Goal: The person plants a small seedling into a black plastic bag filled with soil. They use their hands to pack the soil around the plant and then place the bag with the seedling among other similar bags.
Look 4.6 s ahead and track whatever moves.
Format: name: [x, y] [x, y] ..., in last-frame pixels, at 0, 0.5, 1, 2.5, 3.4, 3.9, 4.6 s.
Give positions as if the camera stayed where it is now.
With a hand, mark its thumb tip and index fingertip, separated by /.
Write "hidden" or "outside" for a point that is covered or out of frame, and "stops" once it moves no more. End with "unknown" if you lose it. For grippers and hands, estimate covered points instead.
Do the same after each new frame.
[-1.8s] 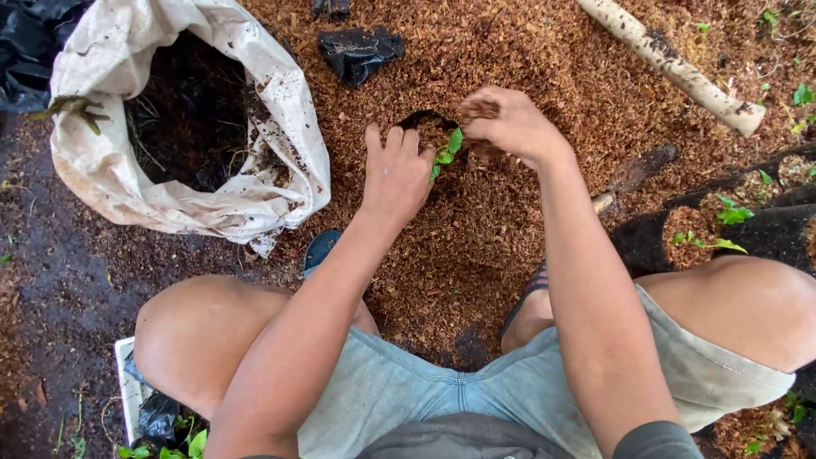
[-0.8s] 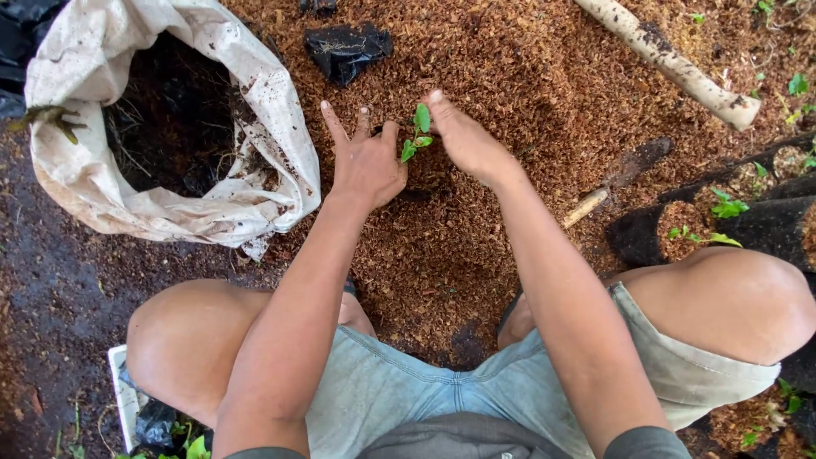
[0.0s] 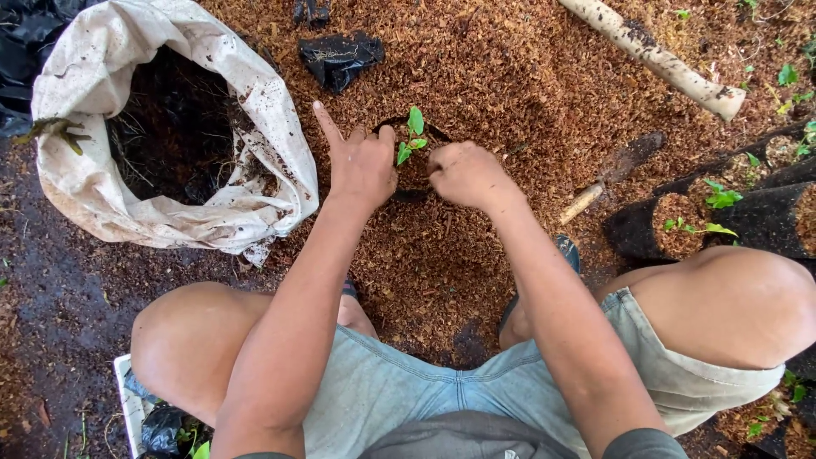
black plastic bag with seedling: [413, 157] [412, 156] [411, 154] [415, 151] [421, 148] [412, 138] [411, 138]
left hand: [385, 171]/[381, 145] [393, 174]/[403, 143] [399, 180]/[403, 141] [380, 148]/[371, 151] [385, 158]/[375, 141] [400, 178]/[403, 159] [395, 174]/[402, 144]
right hand: [441, 171]/[436, 167] [441, 137]/[434, 132] [430, 151]/[424, 134] [457, 137]/[457, 154] [439, 202]/[455, 167] [461, 194]/[470, 178] [432, 178]/[424, 160]

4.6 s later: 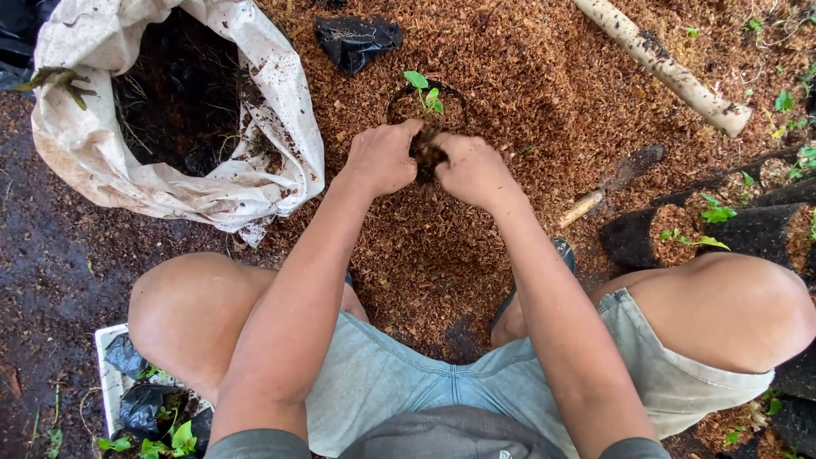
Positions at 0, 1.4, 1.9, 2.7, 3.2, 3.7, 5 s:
black plastic bag with seedling: [427, 125] [424, 128] [423, 130] [427, 120] [426, 133] [435, 131] [435, 140]
left hand: [407, 160]/[415, 131] [404, 150]/[416, 146] [389, 120]/[374, 111] [396, 129]/[395, 109] [413, 131]/[410, 124] [420, 135]/[418, 128] [415, 137]/[407, 120]
right hand: [446, 166]/[438, 148] [448, 182]/[442, 170] [437, 173]/[429, 158] [409, 172]/[409, 150] [440, 145]/[440, 143] [466, 125]/[464, 111] [464, 146]/[468, 141]

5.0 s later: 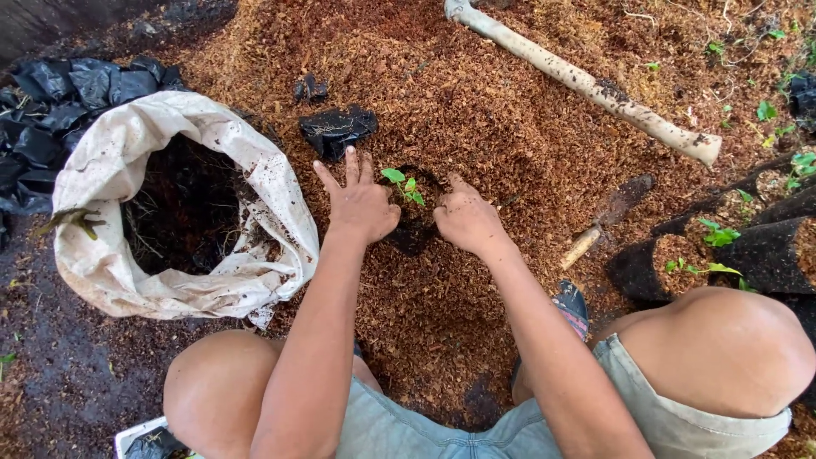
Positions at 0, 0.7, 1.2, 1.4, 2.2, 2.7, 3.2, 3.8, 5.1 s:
left hand: [394, 209]/[386, 194] [382, 192]/[371, 186] [381, 199]/[370, 213] [375, 207]/[367, 221] [399, 224]/[374, 188] [406, 215]/[386, 193] [406, 212]/[383, 186] [401, 224]/[377, 180] [384, 208]/[381, 194]
right hand: [439, 212]/[445, 205] [438, 218]/[448, 229] [435, 215]/[444, 224] [441, 196]/[442, 211] [425, 270]/[453, 231] [452, 266]/[460, 238] [429, 174]/[446, 163] [436, 209]/[431, 203] [427, 197]/[416, 185]

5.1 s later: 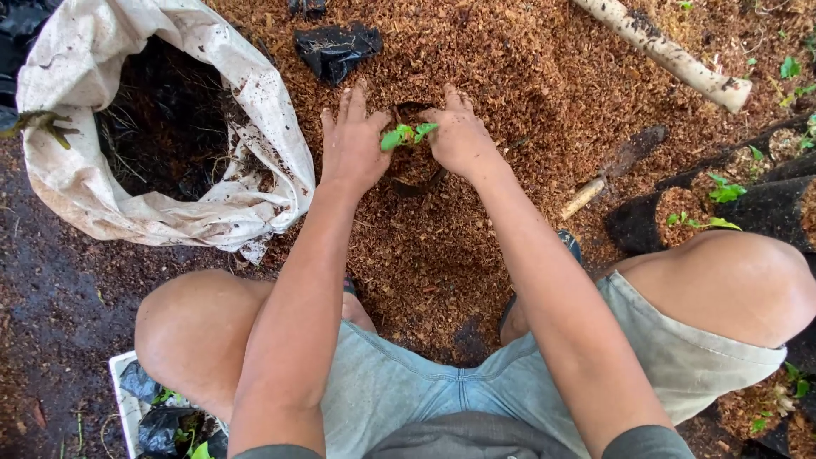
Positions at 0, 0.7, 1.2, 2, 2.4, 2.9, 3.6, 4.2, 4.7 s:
left hand: [388, 140]/[385, 124] [386, 162]/[384, 140] [389, 142]/[398, 118] [381, 145]/[388, 130] [391, 172]/[385, 139] [397, 175]/[402, 173] [394, 163]/[402, 148] [395, 155]/[407, 128] [396, 152]/[412, 132]
right hand: [437, 131]/[425, 117] [438, 152]/[442, 149] [436, 134]/[424, 121] [445, 141]/[443, 131] [448, 170]/[439, 159] [431, 186]/[431, 182] [424, 155]/[426, 142] [426, 147]/[426, 125] [431, 143]/[435, 135]

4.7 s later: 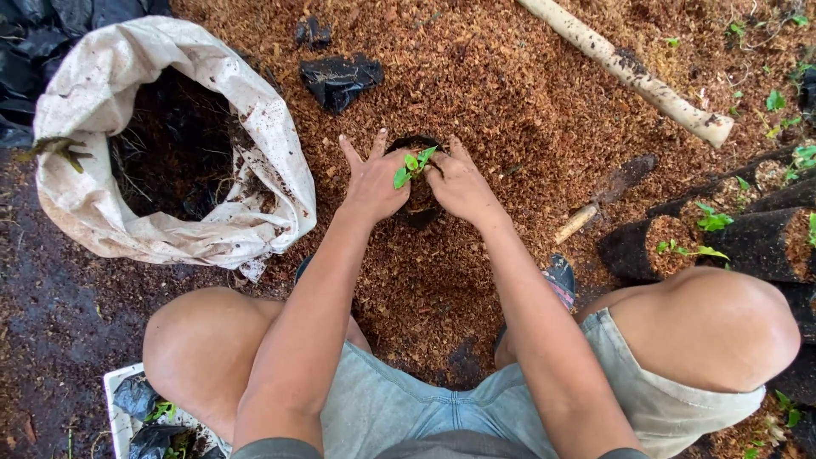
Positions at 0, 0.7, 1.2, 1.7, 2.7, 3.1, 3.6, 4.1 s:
black plastic bag with seedling: [416, 179] [414, 177] [414, 177] [414, 177] [414, 177] [414, 177] [421, 175] [419, 160]
left hand: [398, 177]/[413, 158] [358, 148]/[361, 129] [371, 109]/[352, 89] [371, 93]/[356, 78] [387, 128]/[374, 118] [379, 138]/[366, 125] [411, 145]/[382, 144] [387, 135]/[386, 142]
right hand: [431, 169]/[435, 161] [425, 126]/[421, 108] [410, 77]/[404, 51] [472, 150]/[467, 125] [512, 109]/[510, 75] [516, 82]/[510, 91] [460, 120]/[474, 144] [457, 139]/[455, 158]

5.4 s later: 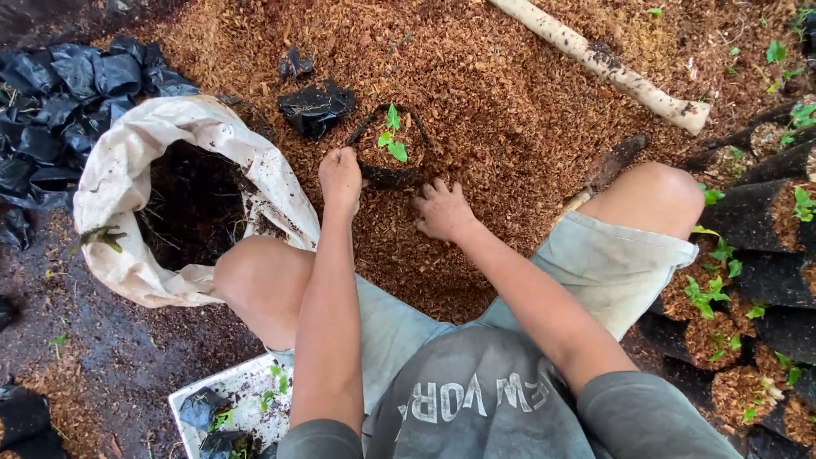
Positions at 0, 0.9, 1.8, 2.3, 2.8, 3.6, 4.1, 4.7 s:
black plastic bag with seedling: [390, 145] [405, 174] [406, 172] stops
left hand: [345, 154]/[354, 164] [372, 176]/[361, 175] [390, 175]/[398, 148] [381, 185]/[374, 179] [393, 205]/[400, 197] [409, 210]/[410, 193] [397, 180]/[391, 175] [407, 180]/[400, 169]
right hand: [420, 221]/[421, 203] [440, 174]/[444, 185] [419, 165]/[411, 150] [430, 177]/[432, 165] [439, 198]/[432, 188] [437, 187]/[432, 175] [442, 198]/[457, 170] [450, 204]/[458, 187]

